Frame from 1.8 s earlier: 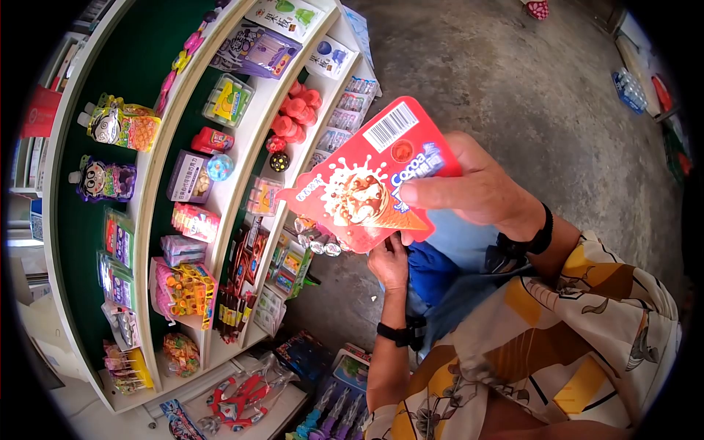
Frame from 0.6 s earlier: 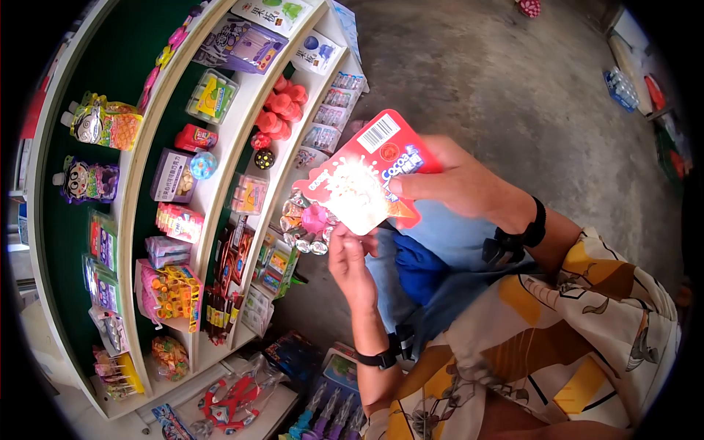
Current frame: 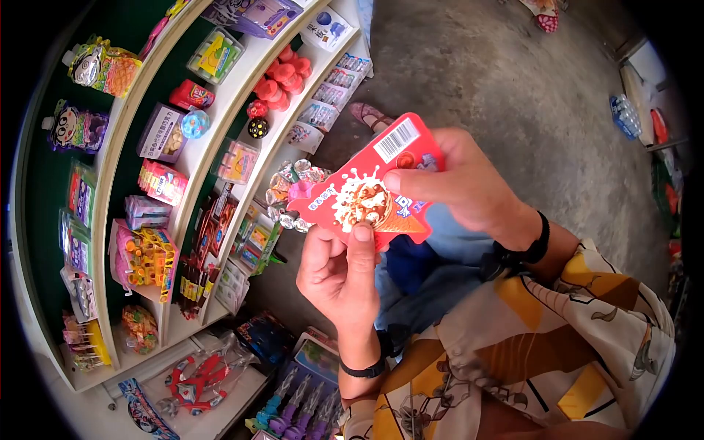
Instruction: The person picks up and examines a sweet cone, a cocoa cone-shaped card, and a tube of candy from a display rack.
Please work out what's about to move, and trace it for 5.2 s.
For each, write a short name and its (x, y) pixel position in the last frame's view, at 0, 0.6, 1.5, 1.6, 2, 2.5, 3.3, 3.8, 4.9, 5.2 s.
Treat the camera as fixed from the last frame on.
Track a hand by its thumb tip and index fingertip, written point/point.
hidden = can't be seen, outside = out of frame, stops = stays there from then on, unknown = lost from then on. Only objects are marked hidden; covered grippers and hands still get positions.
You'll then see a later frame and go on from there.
red cocoa ice-cream cone card: (374, 187) (356, 198) (357, 189) (356, 188) (351, 186) (353, 184) (354, 190) (358, 201) (358, 207) (357, 208)
left hand: (359, 224)/(357, 218) (340, 229)/(339, 219) (339, 219)/(341, 212) (340, 218)/(339, 211) (335, 213)/(338, 210) (334, 212)/(338, 209) (339, 223)/(333, 211) (341, 238)/(334, 230) (336, 245)/(337, 242) (336, 247)/(337, 244)
right hand: (393, 180)/(376, 170) (387, 168)/(368, 176) (391, 154)/(371, 171) (389, 154)/(369, 170) (384, 148)/(364, 165) (387, 148)/(369, 162) (390, 155)/(371, 167) (401, 170)/(379, 185) (405, 175)/(379, 188) (408, 179)/(375, 186)

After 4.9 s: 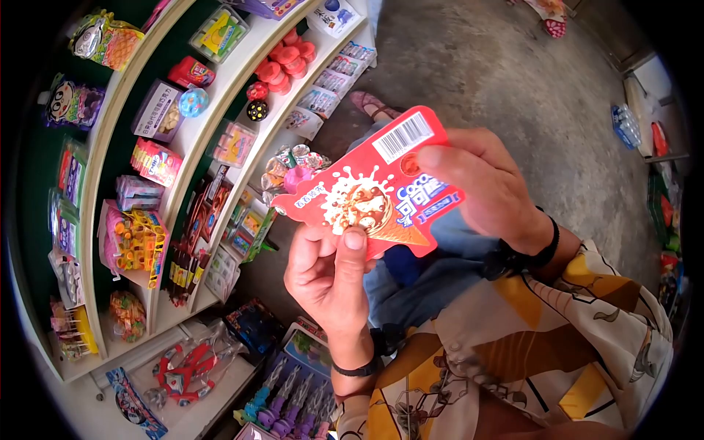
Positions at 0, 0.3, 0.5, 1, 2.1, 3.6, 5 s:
left hand: (347, 228)/(345, 225) (346, 229)/(346, 227) (348, 230)/(344, 224) (349, 231)/(344, 225) (352, 226)/(347, 220) (357, 219)/(356, 215) (345, 225)/(342, 219)
right hand: (429, 155)/(397, 168) (432, 158)/(394, 164) (429, 156)/(394, 165) (431, 158)/(398, 170) (438, 151)/(402, 160) (439, 146)/(411, 165) (421, 152)/(396, 173)

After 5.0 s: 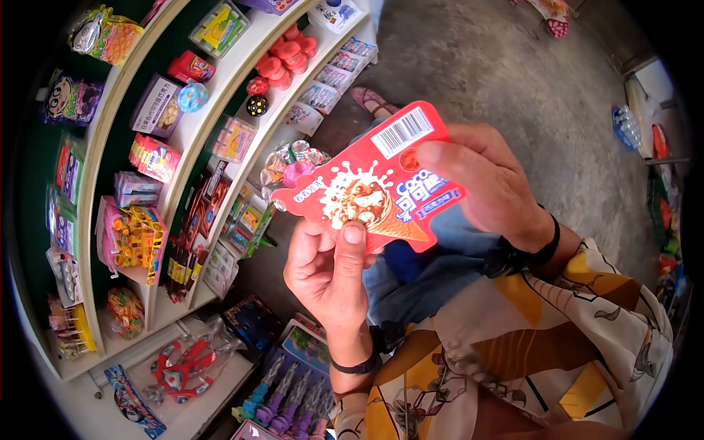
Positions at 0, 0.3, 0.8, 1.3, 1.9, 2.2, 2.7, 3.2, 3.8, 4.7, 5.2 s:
red cocoa ice-cream cone card: (373, 181) (399, 163) (366, 180) (345, 193) (411, 149) (388, 149) (362, 163) (371, 159) (369, 161) (264, 181) (267, 171)
left hand: (348, 224)/(345, 217) (360, 212)/(357, 202) (347, 222)/(344, 216) (335, 234)/(331, 221) (369, 196)/(368, 190) (361, 183)/(362, 182) (347, 187)/(351, 185) (354, 183)/(354, 180) (355, 187)/(353, 180) (260, 194)/(254, 186) (261, 183)/(257, 175)
right hand: (428, 151)/(401, 171) (447, 140)/(423, 162) (423, 149)/(398, 171) (404, 156)/(381, 176) (453, 100)/(416, 133) (422, 96)/(393, 128) (399, 108)/(372, 147) (407, 105)/(377, 143) (400, 112)/(377, 150) (379, 152)/(375, 155) (374, 155)/(371, 155)

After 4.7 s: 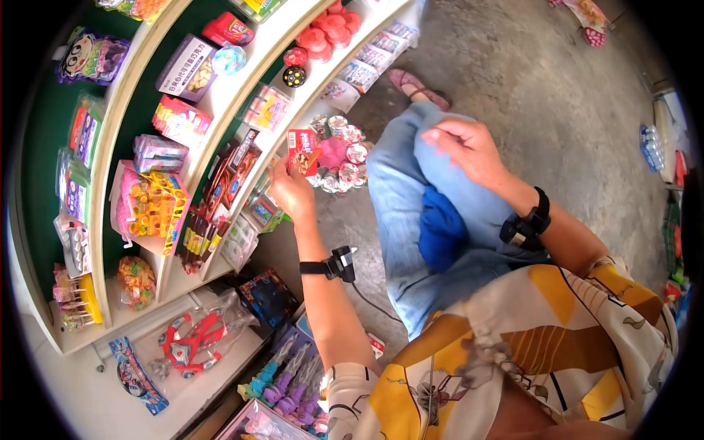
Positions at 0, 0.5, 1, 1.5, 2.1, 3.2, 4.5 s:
red cocoa ice-cream cone card: (303, 153) (309, 146) (311, 143) (312, 141) (314, 140) (324, 146) (324, 146)
left hand: (295, 167)/(289, 158) (297, 155)/(293, 147) (297, 154)/(295, 143) (298, 151)/(297, 141) (302, 155)/(303, 142) (419, 236)/(383, 211) (430, 228)/(406, 205)
right hand: (434, 136)/(429, 139) (428, 139)/(424, 138) (427, 140)/(424, 140) (428, 141)/(425, 140) (427, 138)/(423, 139) (434, 141)/(431, 141) (484, 126)/(484, 130)

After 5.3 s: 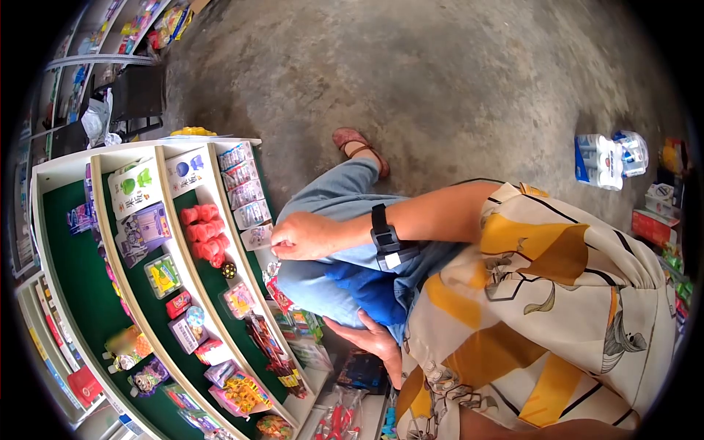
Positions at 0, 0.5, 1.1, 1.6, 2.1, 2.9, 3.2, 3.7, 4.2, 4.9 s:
left hand: (358, 312)/(323, 319) (349, 304)/(317, 310) (346, 285)/(308, 287) (341, 294)/(302, 294) (341, 295)/(302, 297) (338, 297)/(300, 298) (338, 297)/(301, 297) (236, 257)/(234, 254) (266, 207)/(260, 205) (258, 206)/(255, 213)
right hand: (278, 252)/(286, 249) (270, 253)/(276, 246) (265, 232)/(272, 226) (254, 239)/(255, 236) (134, 424)/(145, 421) outside (179, 353)/(182, 340) (170, 215)/(178, 219) (211, 194)/(214, 196) (215, 199)/(219, 201)

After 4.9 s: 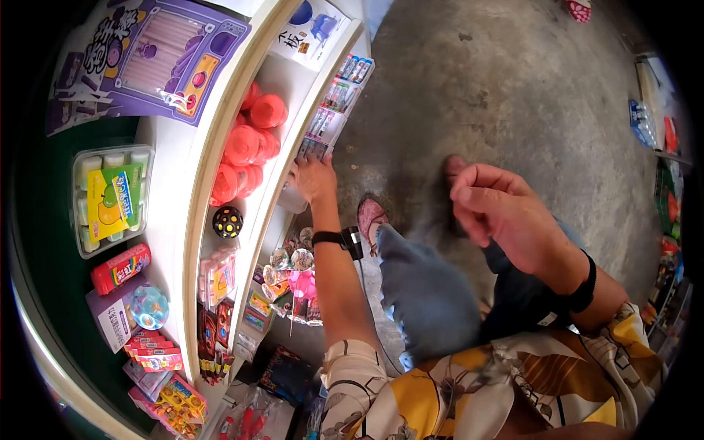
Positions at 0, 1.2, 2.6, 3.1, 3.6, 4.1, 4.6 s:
white and blue candy tube: hidden hidden hidden (653, 116) (643, 103) (616, 87) (610, 91)
left hand: (329, 156)/(311, 159) (315, 166)/(310, 167) (664, 131)/(626, 54) (631, 153)/(604, 69) (618, 151)/(600, 72) (594, 133)/(557, 44) (560, 118)/(527, 50)
right hand: (464, 189)/(463, 200) (483, 204)/(475, 208) unknown

